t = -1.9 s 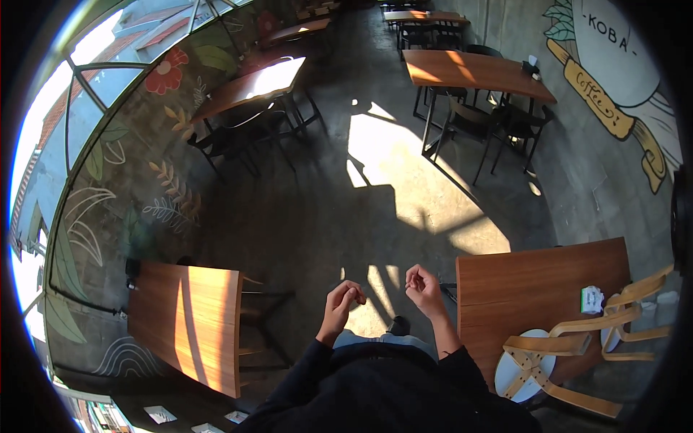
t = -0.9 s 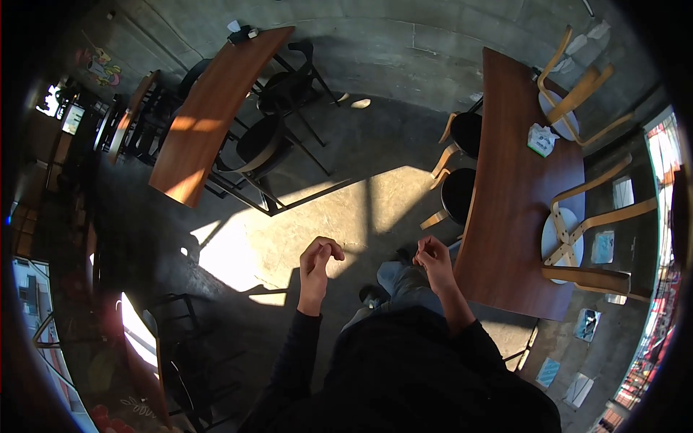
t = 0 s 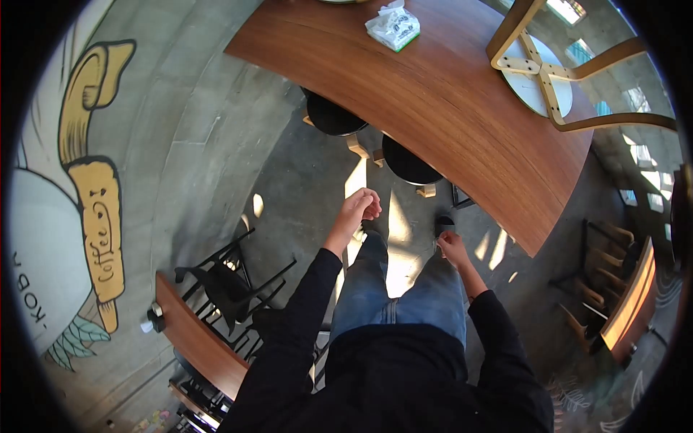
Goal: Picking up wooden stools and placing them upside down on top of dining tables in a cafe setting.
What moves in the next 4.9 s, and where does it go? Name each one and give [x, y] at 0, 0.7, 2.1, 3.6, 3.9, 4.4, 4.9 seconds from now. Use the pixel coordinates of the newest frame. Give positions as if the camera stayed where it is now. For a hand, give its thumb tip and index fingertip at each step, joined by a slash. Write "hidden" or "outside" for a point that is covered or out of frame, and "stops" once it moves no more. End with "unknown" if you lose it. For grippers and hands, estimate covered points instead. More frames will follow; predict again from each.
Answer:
wooden stool with round black seat: [410, 163] [407, 168] [348, 278] [492, 171] [503, 151] [501, 145] [494, 144]
left hand: [372, 197]/[376, 201] [383, 153]/[378, 134] [310, 294]/[319, 298] [408, 201]/[437, 240] [448, 186]/[473, 222] [470, 173]/[490, 211] [286, 158]/[300, 166]
right hand: [437, 237]/[438, 240] [437, 187]/[448, 181] [363, 274]/[373, 259] [547, 219]/[546, 228] [562, 188]/[562, 193] [565, 183]/[569, 181] [493, 245]/[496, 240]

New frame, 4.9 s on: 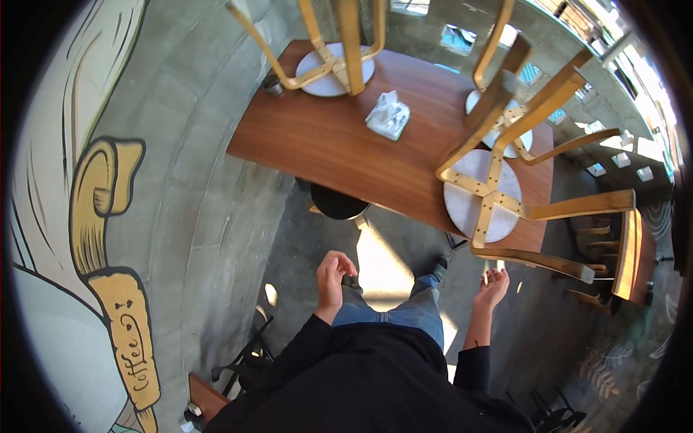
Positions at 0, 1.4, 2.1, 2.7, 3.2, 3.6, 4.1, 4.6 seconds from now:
wooden stool with round black seat: [339, 202] [339, 210] [326, 246] [339, 311] [290, 310] [257, 288] [271, 208] [287, 141]
left hand: [334, 256]/[347, 261] [329, 237]/[324, 234] [293, 222]/[299, 228] [313, 336]/[327, 339] [239, 325]/[272, 330] [201, 305]/[243, 313] [217, 235]/[255, 247] [246, 187]/[271, 202]
right hand: [503, 272]/[503, 267] [364, 233]/[373, 225] [370, 217]/[369, 222] [369, 291]/[373, 287] [331, 295]/[331, 278] [325, 264]/[333, 259] [356, 185]/[363, 189] [357, 141]/[362, 140]

